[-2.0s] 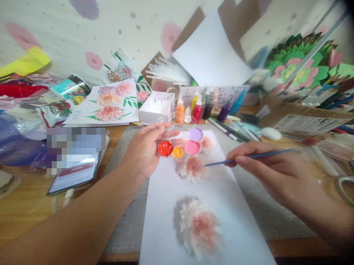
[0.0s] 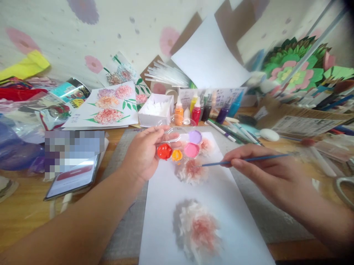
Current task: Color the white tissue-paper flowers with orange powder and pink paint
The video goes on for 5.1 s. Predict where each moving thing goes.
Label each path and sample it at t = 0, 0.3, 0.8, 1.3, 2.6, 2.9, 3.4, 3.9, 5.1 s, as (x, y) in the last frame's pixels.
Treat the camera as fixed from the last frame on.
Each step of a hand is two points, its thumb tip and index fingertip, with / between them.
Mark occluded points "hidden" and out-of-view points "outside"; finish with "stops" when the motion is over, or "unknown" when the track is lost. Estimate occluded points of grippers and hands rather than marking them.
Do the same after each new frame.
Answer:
thin blue paintbrush: (244, 160) (243, 163) (264, 147) (258, 153) (242, 159) (240, 158) (244, 154) (244, 155) (245, 158)
right hand: (230, 160)/(226, 163) (229, 161)/(226, 165) (247, 144)/(244, 147) (245, 151)/(243, 154) (231, 158)/(228, 161) (232, 155)/(228, 160) (234, 153)/(231, 160) (234, 152)/(231, 158) (237, 155)/(235, 161)

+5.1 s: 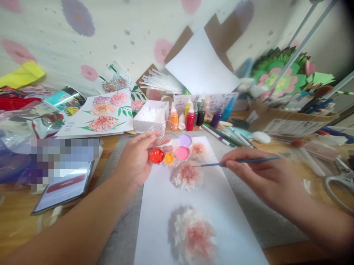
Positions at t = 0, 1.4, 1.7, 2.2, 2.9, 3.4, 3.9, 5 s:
clear plastic paint palette: (170, 147) (169, 147) (169, 147) (178, 155) (169, 146) (170, 147) (169, 148) (174, 151)
thin blue paintbrush: (237, 162) (239, 158) (236, 159) (253, 154) (227, 157) (233, 154) (231, 157) (264, 148)
left hand: (157, 136)/(159, 134) (156, 136)/(159, 134) (156, 137)/(159, 134) (165, 141)/(170, 139) (156, 136)/(159, 133) (156, 136)/(159, 134) (155, 137)/(159, 134) (162, 139)/(164, 137)
right hand: (228, 159)/(227, 166) (229, 156)/(225, 161) (228, 158)/(224, 163) (238, 154)/(235, 154) (222, 154)/(221, 161) (227, 152)/(223, 159) (229, 154)/(225, 160) (245, 148)/(242, 149)

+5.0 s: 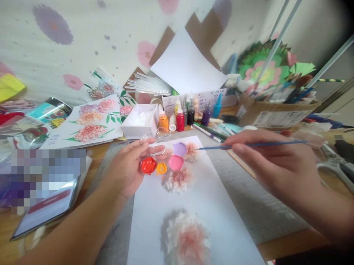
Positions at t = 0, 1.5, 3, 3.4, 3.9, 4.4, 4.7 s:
thin blue paintbrush: (246, 145) (222, 156) (223, 156) (219, 158) (215, 156) (238, 139) (230, 146)
left hand: (150, 144)/(153, 142) (147, 143)/(151, 141) (146, 143)/(149, 140) (146, 142)/(147, 142) (143, 142)/(146, 141) (146, 143)/(149, 140) (150, 145)/(154, 141)
right hand: (229, 146)/(226, 147) (218, 154)/(216, 160) (213, 156)/(210, 161) (213, 156)/(209, 160) (207, 156)/(204, 159) (225, 137)/(223, 143) (217, 147)/(216, 149)

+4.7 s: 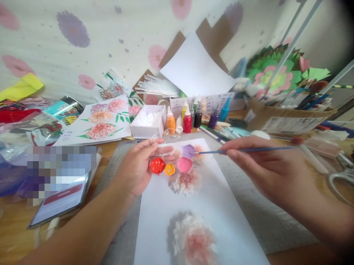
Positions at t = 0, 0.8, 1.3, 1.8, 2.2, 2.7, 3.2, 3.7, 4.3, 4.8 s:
thin blue paintbrush: (242, 150) (225, 155) (234, 155) (231, 157) (250, 147) (253, 148) (237, 160) (240, 161) (241, 163) (236, 167)
left hand: (159, 144)/(163, 141) (154, 142)/(157, 139) (155, 142)/(157, 140) (156, 143)/(156, 141) (160, 145)/(163, 141) (159, 144)/(162, 141) (155, 143)/(157, 140) stops
right hand: (229, 150)/(227, 152) (217, 154)/(216, 161) (226, 151)/(226, 159) (222, 156)/(223, 162) (236, 144)/(236, 150) (239, 147)/(236, 149) (228, 158)/(228, 167) (228, 159)/(227, 168) (233, 160)/(232, 171) (229, 164)/(227, 171)

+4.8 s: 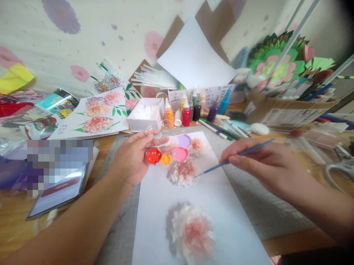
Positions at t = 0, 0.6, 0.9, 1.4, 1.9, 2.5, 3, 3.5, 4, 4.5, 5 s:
thin blue paintbrush: (234, 158) (247, 149) (244, 150) (233, 157) (237, 152) (236, 153) (237, 155) (233, 156) (241, 152) (241, 145) (224, 155)
right hand: (227, 155)/(226, 162) (230, 149)/(228, 149) (231, 149)/(231, 153) (225, 156)/(225, 161) (227, 151)/(227, 157) (229, 151)/(228, 156) (227, 153)/(225, 159) (224, 156)/(223, 161) (231, 152)/(229, 155) (227, 145)/(226, 145) (210, 157)/(211, 159)

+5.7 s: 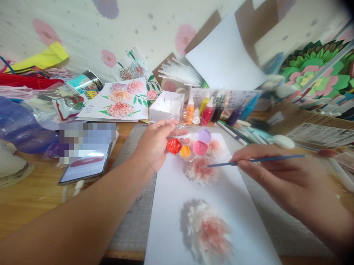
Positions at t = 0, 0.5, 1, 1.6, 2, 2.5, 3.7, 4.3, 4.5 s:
thin blue paintbrush: (253, 160) (249, 158) (250, 156) (252, 154) (246, 160) (248, 162) (258, 172) (258, 174) (282, 159)
right hand: (237, 161)/(236, 163) (236, 159)/(235, 159) (237, 157)/(235, 156) (237, 155)/(234, 154) (233, 160)/(230, 160) (233, 163)/(229, 163) (243, 173)/(241, 175) (249, 173)/(249, 178) (261, 158)/(259, 160)

